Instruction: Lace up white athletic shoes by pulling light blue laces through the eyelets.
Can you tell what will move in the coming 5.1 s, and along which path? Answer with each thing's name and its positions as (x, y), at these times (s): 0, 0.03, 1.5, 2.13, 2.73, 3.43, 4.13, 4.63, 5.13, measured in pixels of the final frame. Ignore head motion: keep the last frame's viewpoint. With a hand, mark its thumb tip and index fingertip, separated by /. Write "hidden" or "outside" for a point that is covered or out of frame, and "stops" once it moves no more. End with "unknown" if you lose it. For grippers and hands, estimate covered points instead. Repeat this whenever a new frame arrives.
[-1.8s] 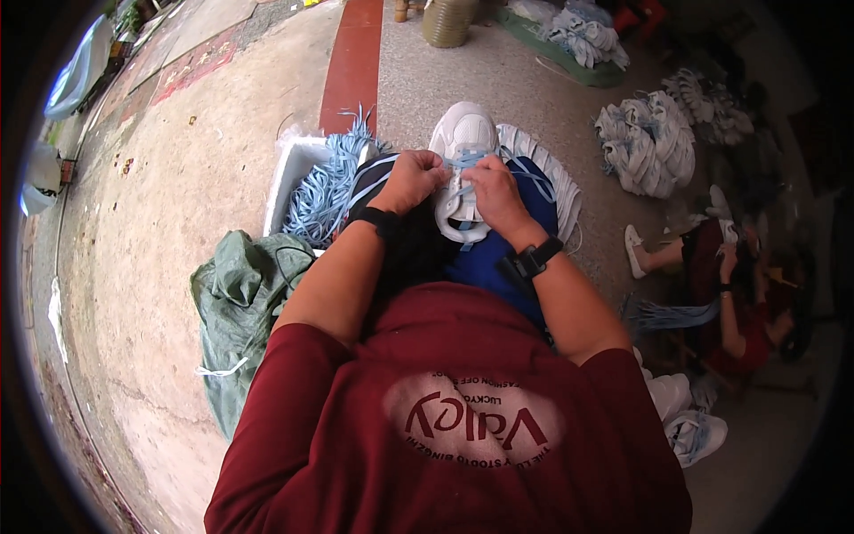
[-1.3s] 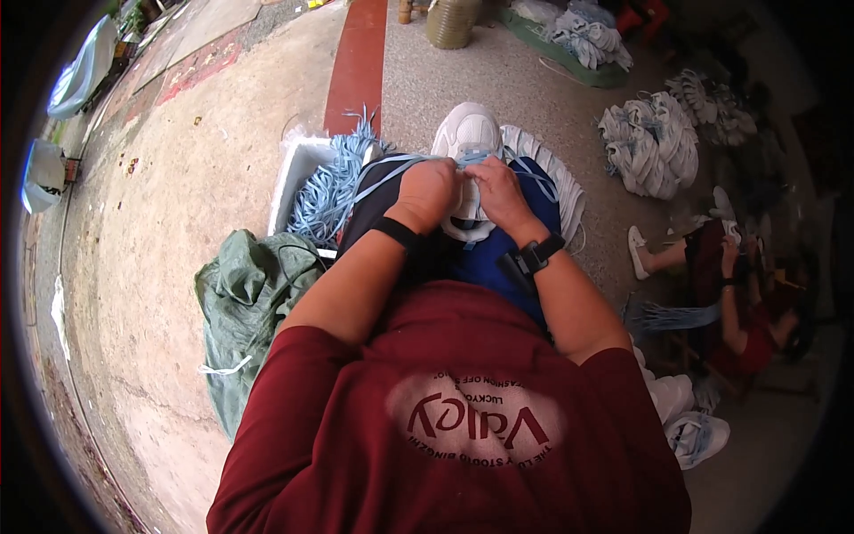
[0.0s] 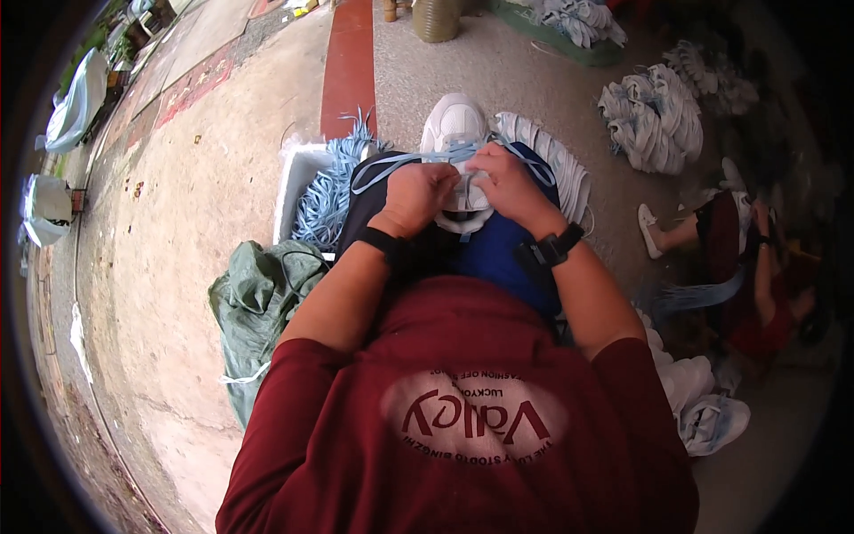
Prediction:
left hand: (459, 183)/(456, 177) (458, 182)/(455, 177) (448, 177)/(444, 175) (447, 177)/(441, 179) (450, 171)/(450, 172) (482, 173)/(481, 170) (491, 259)/(488, 255) (485, 262)/(482, 257) (459, 201)/(456, 194)
right hand: (477, 178)/(472, 172) (477, 177)/(472, 171) (486, 166)/(482, 168) (489, 168)/(485, 169) (491, 168)/(488, 168) (493, 158)/(489, 162) (486, 179)/(484, 178) (477, 173)/(474, 174) (471, 172)/(469, 165)

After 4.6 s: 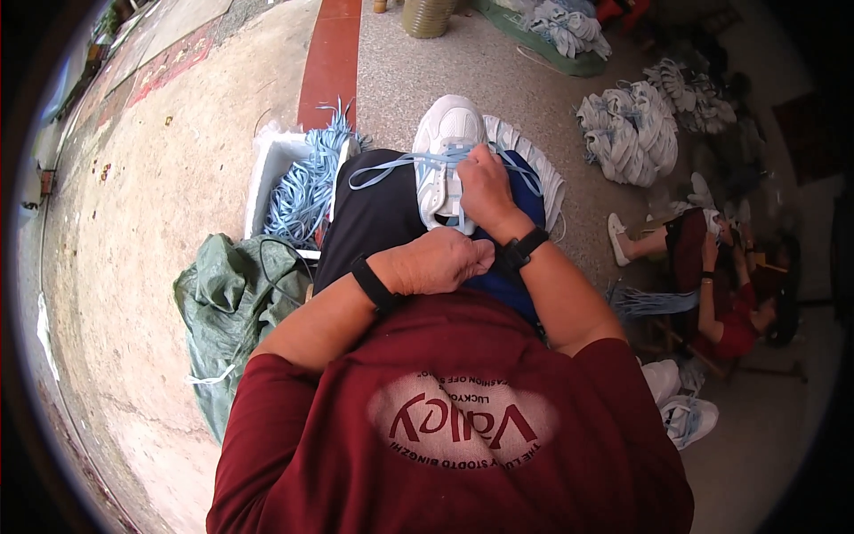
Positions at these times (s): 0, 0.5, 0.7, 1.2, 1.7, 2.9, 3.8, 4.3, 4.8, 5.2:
left hand: (478, 270)/(475, 265) (454, 206)/(450, 198) (443, 198)/(446, 180) (445, 197)/(442, 181) (440, 198)/(443, 175) (440, 194)/(443, 169) (434, 150)/(433, 157) (424, 142)/(424, 151) (253, 197)/(244, 186) (410, 162)/(400, 156)
right hand: (468, 178)/(465, 178) (463, 177)/(462, 169) (465, 184)/(464, 178) (465, 184)/(467, 179) (454, 178)/(458, 172) (456, 175)/(459, 170) (451, 210)/(446, 194) (477, 183)/(478, 192) (565, 219)/(570, 215) (482, 167)/(485, 162)

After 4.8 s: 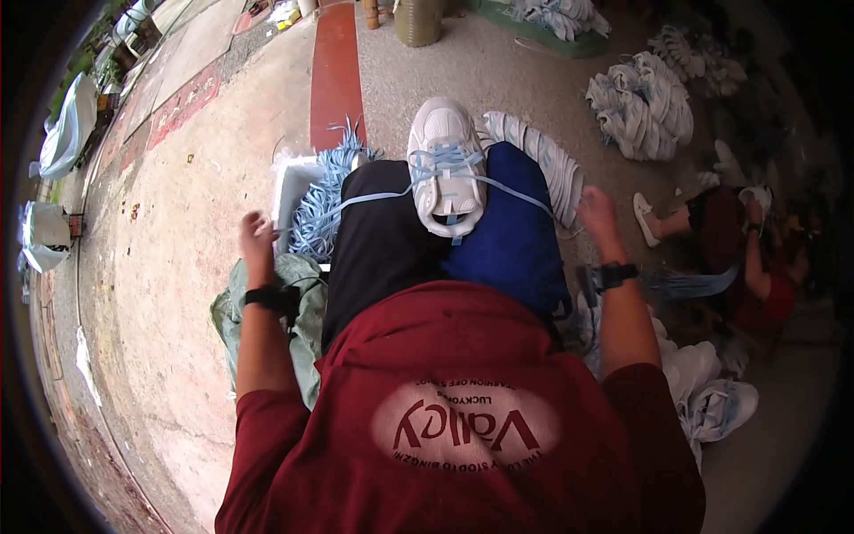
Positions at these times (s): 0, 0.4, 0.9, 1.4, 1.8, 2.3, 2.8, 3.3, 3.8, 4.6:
light blue shoelace: (447, 162) (450, 160) (452, 159) (452, 160) (454, 161) (456, 161) (453, 160) (454, 157) (459, 148) (451, 152)
left hand: (273, 216)/(265, 206) (411, 167)/(402, 162) (421, 151)/(424, 158) (415, 159)/(409, 165) (431, 149)/(424, 171) (444, 183)/(429, 172) (364, 193)/(354, 203) (443, 190)/(429, 168) (440, 177)/(438, 157) (443, 185)/(436, 173)
right hand: (579, 206)/(584, 202) (482, 162)/(484, 157) (480, 149)/(476, 154) (476, 168)/(485, 179) (483, 161)/(490, 161) (594, 165)/(595, 167) (561, 178)/(563, 186) (476, 182)/(473, 166) (484, 172)/(478, 158) (477, 163)/(473, 163)

